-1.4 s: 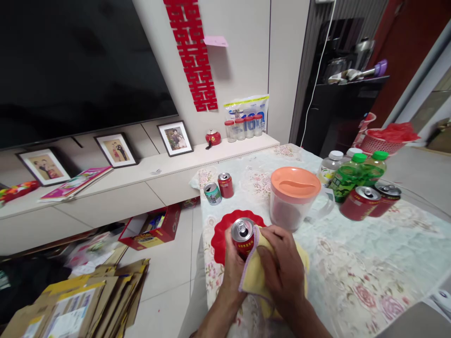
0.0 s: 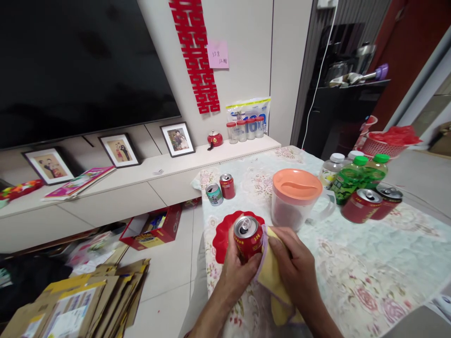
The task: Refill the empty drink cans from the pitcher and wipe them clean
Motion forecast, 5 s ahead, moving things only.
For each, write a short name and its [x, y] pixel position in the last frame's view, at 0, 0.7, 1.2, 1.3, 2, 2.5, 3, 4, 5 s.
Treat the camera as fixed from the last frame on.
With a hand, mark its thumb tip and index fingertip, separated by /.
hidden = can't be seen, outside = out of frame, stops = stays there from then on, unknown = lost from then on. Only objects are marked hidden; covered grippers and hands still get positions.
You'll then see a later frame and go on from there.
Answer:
large red can with yellow lettering: [248, 238] [260, 253] [248, 240] [250, 241] [256, 253] [244, 241] [257, 251] [237, 240] [230, 237]
yellow cloth with purple trim: [273, 277] [288, 292] [276, 282] [275, 280] [284, 289] [274, 285] [281, 287] [266, 286] [264, 283]
left hand: [261, 250]/[245, 222] [265, 276]/[256, 224] [253, 252]/[238, 224] [255, 253]/[244, 224] [271, 277]/[255, 226] [249, 252]/[235, 226] [266, 270]/[256, 233] [243, 247]/[226, 223] [238, 245]/[218, 223]
right hand: [272, 237]/[263, 230] [266, 235]/[258, 238] [269, 236]/[260, 235] [273, 237]/[264, 232] [264, 236]/[262, 247] [262, 238]/[255, 241] [272, 234]/[263, 235] [254, 239]/[250, 240] [253, 243]/[249, 233]

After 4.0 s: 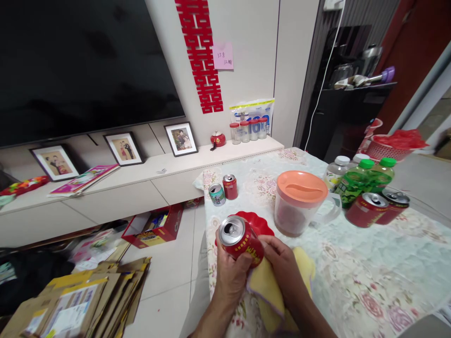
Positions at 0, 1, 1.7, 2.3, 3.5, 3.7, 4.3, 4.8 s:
left hand: [247, 249]/[230, 223] [243, 246]/[221, 224] [239, 249]/[228, 223] [241, 247]/[222, 225] [238, 247]/[224, 224] [242, 248]/[222, 226] [242, 248]/[224, 226] [241, 244]/[222, 224]
right hand: [258, 240]/[253, 241] [257, 245]/[252, 234] [255, 254]/[246, 233] [253, 248]/[248, 230] [252, 257]/[246, 230] [257, 247]/[253, 229] [257, 243]/[245, 232] [253, 244]/[247, 237]

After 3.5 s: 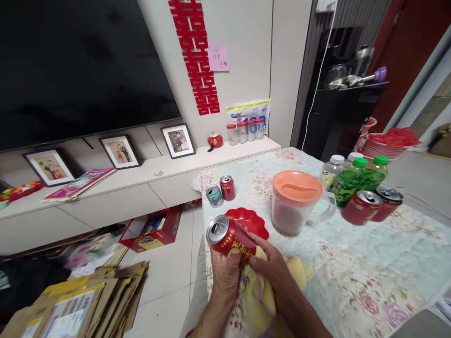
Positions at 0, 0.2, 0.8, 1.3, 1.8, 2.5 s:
large red can with yellow lettering: [230, 239] [232, 241] [232, 241] [229, 238] [224, 233] [271, 248]
yellow cloth with purple trim: [261, 293] [262, 289] [262, 291] [262, 290] [276, 281] [257, 279]
left hand: [235, 248]/[221, 226] [239, 249]/[219, 227] [239, 249]/[221, 228] [237, 245]/[219, 225] [230, 238]/[218, 225] [290, 267]/[258, 234]
right hand: [249, 258]/[243, 231] [254, 247]/[250, 229] [253, 243]/[242, 233] [250, 245]/[244, 238] [239, 292]/[235, 282] [272, 273]/[276, 221]

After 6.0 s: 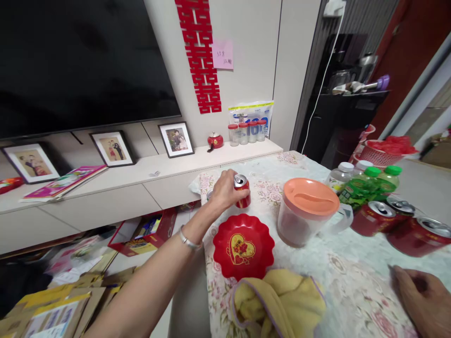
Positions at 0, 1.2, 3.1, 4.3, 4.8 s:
clear pitcher with orange lid: [305, 212] [305, 215] hidden [273, 221] [272, 220]
small red can: [242, 191] [243, 227] stops
left hand: [246, 191]/[239, 180] [252, 228]/[241, 212] [254, 229]/[243, 212] stops
right hand: [395, 265]/[402, 278] [346, 219]/[340, 212] unknown

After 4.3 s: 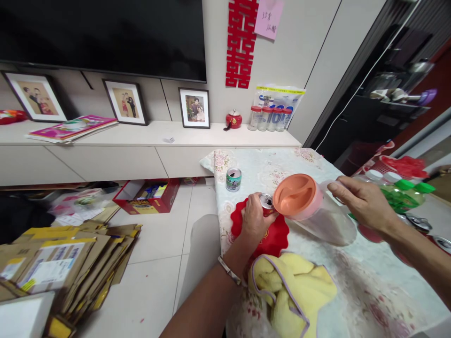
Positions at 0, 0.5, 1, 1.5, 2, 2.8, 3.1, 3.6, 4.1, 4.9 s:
right hand: [329, 185]/[344, 199] [324, 184]/[334, 196] [321, 185]/[335, 194] [320, 184]/[338, 193] [316, 182]/[334, 191] [314, 180]/[332, 189] [313, 180]/[333, 189] [312, 180]/[333, 188] [311, 179]/[332, 187] [310, 177]/[328, 186]

